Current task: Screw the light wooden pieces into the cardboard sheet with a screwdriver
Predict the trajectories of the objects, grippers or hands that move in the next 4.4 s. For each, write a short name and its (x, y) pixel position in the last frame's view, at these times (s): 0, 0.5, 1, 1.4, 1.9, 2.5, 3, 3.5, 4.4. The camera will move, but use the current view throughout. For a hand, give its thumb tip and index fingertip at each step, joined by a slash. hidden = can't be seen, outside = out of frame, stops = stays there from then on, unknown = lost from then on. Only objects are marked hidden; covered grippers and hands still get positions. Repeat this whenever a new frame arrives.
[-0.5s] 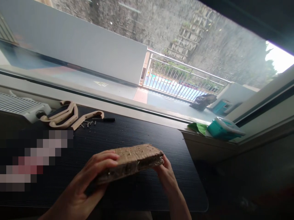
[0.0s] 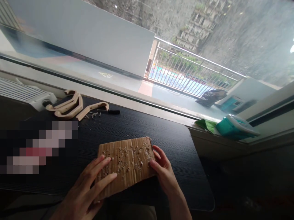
brown perforated cardboard sheet: (126, 165) (129, 161) (128, 162) (121, 162) (121, 162) (129, 160) (129, 158) (127, 161) (122, 162)
black-handled screwdriver: (110, 112) (110, 112) (110, 112) (108, 112) (109, 111) (158, 136) (156, 152) (155, 154) (146, 155)
left hand: (100, 188)/(117, 176) (104, 174)/(115, 157) (110, 176)/(115, 157) (108, 176)/(113, 156) (107, 176)/(113, 156) (110, 175)/(113, 152) (113, 175)/(108, 147) (111, 177)/(108, 149) (107, 136)/(114, 135)
right hand: (152, 160)/(153, 147) (145, 152)/(145, 142) (125, 124)/(122, 121) (112, 112)/(110, 108) (106, 111)/(108, 108) (159, 139)/(156, 138) (153, 156)/(155, 147) (152, 156)/(152, 150) (142, 157)/(138, 155)

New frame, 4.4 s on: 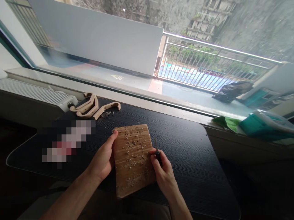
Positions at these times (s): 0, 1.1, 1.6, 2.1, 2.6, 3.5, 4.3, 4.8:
brown perforated cardboard sheet: (134, 159) (90, 154) (99, 154) (113, 157) (136, 144) (131, 159) (132, 162) (131, 162)
black-handled screwdriver: (158, 153) (165, 154) (162, 154) (150, 133) (166, 140) (164, 152) stops
left hand: (119, 133)/(125, 133) (125, 135)/(128, 130) (130, 140)/(134, 139) (141, 149)/(148, 156) unknown
right hand: (153, 155)/(149, 153) (160, 156)/(154, 155) (156, 158)/(152, 157) (143, 139)/(141, 132) (158, 141)/(156, 143) (158, 151)/(155, 156) (160, 160)/(157, 151) (161, 160)/(156, 152)

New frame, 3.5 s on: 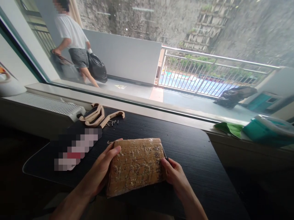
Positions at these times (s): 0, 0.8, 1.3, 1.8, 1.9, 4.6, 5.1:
left hand: (121, 146)/(123, 140) (132, 156)/(125, 145) unknown
right hand: (161, 157)/(159, 163) (164, 167)/(160, 158) (164, 166)/(159, 159) (164, 164)/(159, 159) (164, 164)/(159, 159) (160, 153)/(157, 162) (160, 154)/(155, 160)

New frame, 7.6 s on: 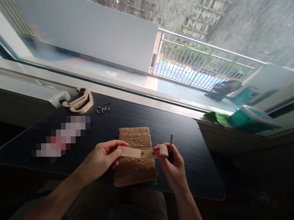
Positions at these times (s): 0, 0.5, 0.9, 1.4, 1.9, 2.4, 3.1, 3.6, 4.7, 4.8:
brown perforated cardboard sheet: (135, 156) (135, 149) stops
black-handled screwdriver: (170, 151) (193, 152) (150, 149) (158, 161) (186, 157) (179, 140) (172, 142) (169, 149) (174, 154) (171, 151)
light wooden hook: (145, 153) (167, 149) (123, 139) (109, 184) (155, 158) (141, 146) (140, 147) (141, 152) (145, 154) (144, 152)
left hand: (125, 147)/(128, 144) (120, 173)/(126, 154) (125, 131)/(131, 133) (133, 174)/(132, 187) (106, 143)/(113, 143) (122, 153)/(122, 138) (120, 151)/(124, 142) (124, 160)/(126, 151) (122, 163)/(128, 153) (124, 160)/(128, 151)
right hand: (158, 151)/(159, 148) (181, 152)/(184, 153) (134, 158)/(139, 143) (142, 169)/(144, 151) (176, 151)/(175, 153) (168, 138)/(166, 140) (160, 141)/(161, 144) (158, 149)/(159, 152) (163, 152)/(163, 157) (160, 150)/(161, 154)

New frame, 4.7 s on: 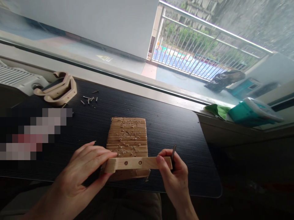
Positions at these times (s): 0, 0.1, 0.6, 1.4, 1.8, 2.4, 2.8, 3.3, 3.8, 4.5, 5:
brown perforated cardboard sheet: (128, 147) (128, 147) (128, 147) (124, 157) (123, 165) stops
black-handled screwdriver: (172, 157) (169, 153) (179, 154) (223, 158) (150, 104) (160, 143) (161, 136) (157, 124) (156, 123) (149, 123) (149, 124)
light wooden hook: (135, 163) (134, 160) (143, 160) (189, 172) (137, 159) (112, 129) (121, 130) (127, 127) (130, 125) (124, 125) (124, 125)
left hand: (107, 169)/(114, 158) (111, 166)/(115, 154) (108, 162)/(116, 141) (124, 145)/(110, 150) (124, 132)/(129, 122) (100, 116)/(93, 118) (109, 119)/(104, 111) (110, 121)/(108, 114) (112, 118)/(112, 114) (108, 116)/(109, 114) (109, 118)/(109, 117)
right hand: (159, 155)/(159, 160) (156, 152)/(156, 156) (168, 151)/(167, 154) (218, 152)/(206, 154) (138, 104)/(133, 119) (140, 153)/(144, 126) (142, 139)/(145, 129) (147, 127)/(147, 121) (146, 128)/(148, 120) (142, 127)/(143, 123) (141, 127)/(141, 123)

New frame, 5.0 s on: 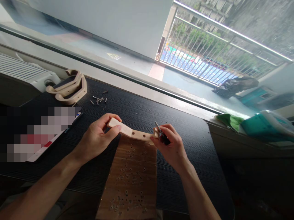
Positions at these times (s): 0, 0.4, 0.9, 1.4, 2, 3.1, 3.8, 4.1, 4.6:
brown perforated cardboard sheet: (132, 176) (132, 176) (132, 176) (131, 175) (133, 164) (132, 166) (131, 172) (130, 175) (132, 178)
black-handled screwdriver: (162, 134) (167, 132) (162, 133) (157, 138) (158, 139) (158, 140) (177, 142) (160, 141) (166, 136)
left hand: (121, 126)/(120, 123) (123, 121)/(122, 119) (117, 123)/(117, 121) (118, 129)/(118, 127) (124, 135)/(122, 133) (126, 138)/(126, 133) (128, 138)/(127, 134) (129, 138)/(127, 133) (128, 128)/(128, 127)
right hand: (153, 137)/(154, 133) (157, 135)/(158, 130) (152, 138)/(153, 133) (150, 141)/(151, 136) (152, 141)/(150, 136) (152, 142)/(149, 137) (168, 143)/(165, 136) (154, 147)/(152, 141) (160, 141)/(158, 139)

